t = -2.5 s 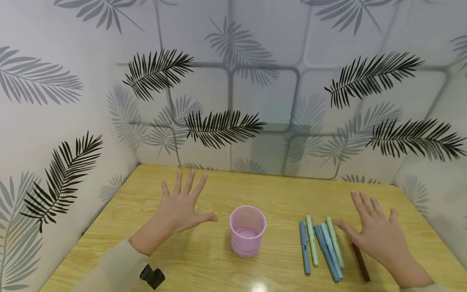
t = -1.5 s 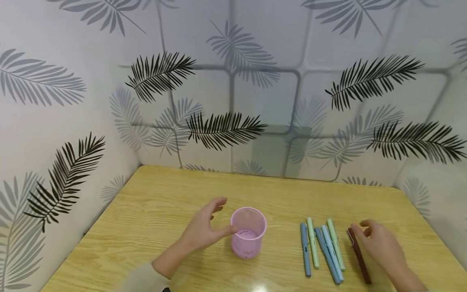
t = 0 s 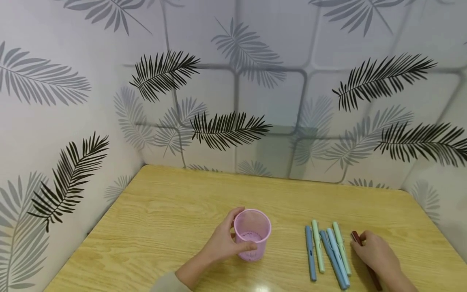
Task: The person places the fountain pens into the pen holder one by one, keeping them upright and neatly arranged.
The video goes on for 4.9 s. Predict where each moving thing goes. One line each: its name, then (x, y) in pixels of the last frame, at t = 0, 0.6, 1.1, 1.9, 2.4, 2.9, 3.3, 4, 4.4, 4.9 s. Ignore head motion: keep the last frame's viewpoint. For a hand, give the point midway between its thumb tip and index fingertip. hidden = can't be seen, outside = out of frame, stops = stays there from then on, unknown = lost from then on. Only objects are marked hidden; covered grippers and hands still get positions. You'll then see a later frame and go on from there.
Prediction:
dark red fountain pen: (366, 260) (365, 255) (355, 245) (330, 230) (308, 221) (290, 210) (277, 204) (264, 226) (263, 231) (249, 230)
right hand: (348, 234) (348, 227) (340, 216) (322, 205) (306, 200) (291, 193) (278, 190) (267, 208) (266, 213) (271, 214)

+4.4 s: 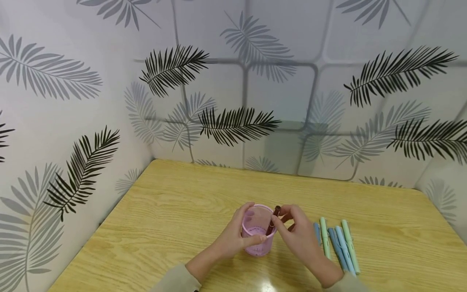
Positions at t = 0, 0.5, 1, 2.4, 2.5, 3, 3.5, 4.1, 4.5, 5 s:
dark red fountain pen: (271, 226) (257, 226) stops
right hand: (273, 210) (279, 211) (289, 213) (325, 219) (328, 219) (340, 222) (345, 227) (342, 228) stops

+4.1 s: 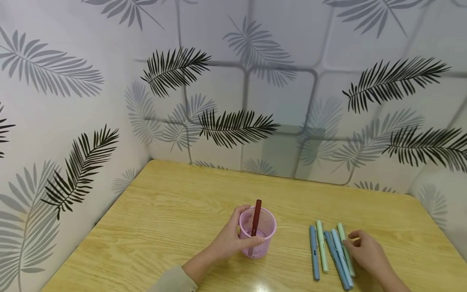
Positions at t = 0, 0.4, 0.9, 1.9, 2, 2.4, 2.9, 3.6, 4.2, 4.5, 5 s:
pale green fountain pen: (346, 250) (349, 251) (350, 251) (352, 235) (352, 233) (342, 230) (330, 226) (313, 216) (294, 204) (284, 204) (275, 217)
right hand: (338, 231) (338, 232) (338, 233) (341, 217) (340, 216) (333, 213) (323, 211) (306, 204) (290, 196) (281, 196) (274, 206)

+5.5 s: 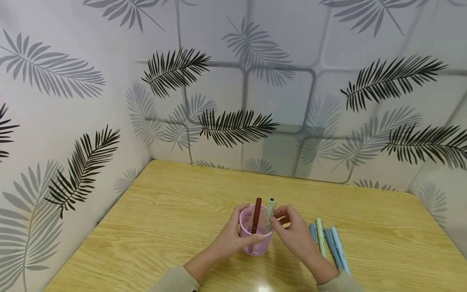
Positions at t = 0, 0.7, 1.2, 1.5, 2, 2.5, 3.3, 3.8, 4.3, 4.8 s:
pale green fountain pen: (269, 221) (259, 226) stops
right hand: (270, 211) (277, 213) (285, 214) (292, 215) (308, 217) (322, 224) (334, 231) (334, 235) (335, 234) (334, 229)

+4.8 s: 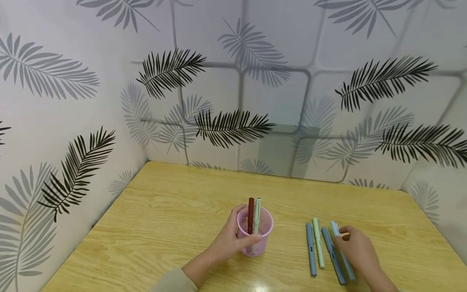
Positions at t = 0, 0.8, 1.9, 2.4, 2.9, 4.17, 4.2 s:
light blue fountain pen: (342, 250) (336, 236) (307, 217) (288, 206) (274, 205) (261, 226) (261, 226)
right hand: (330, 228) (324, 215) (303, 202) (287, 194) (275, 193) (273, 204) (273, 204)

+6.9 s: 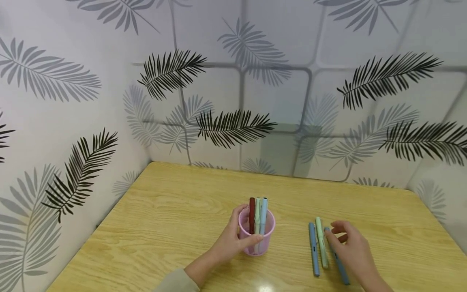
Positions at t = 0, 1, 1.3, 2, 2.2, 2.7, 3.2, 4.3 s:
slate blue fountain pen: (338, 256) (338, 256) (338, 256) (338, 256) (337, 256) (341, 253) (341, 244) (319, 227)
right hand: (321, 220) (326, 234) (325, 235) (324, 235) (325, 237) (329, 232) (332, 223) (314, 211)

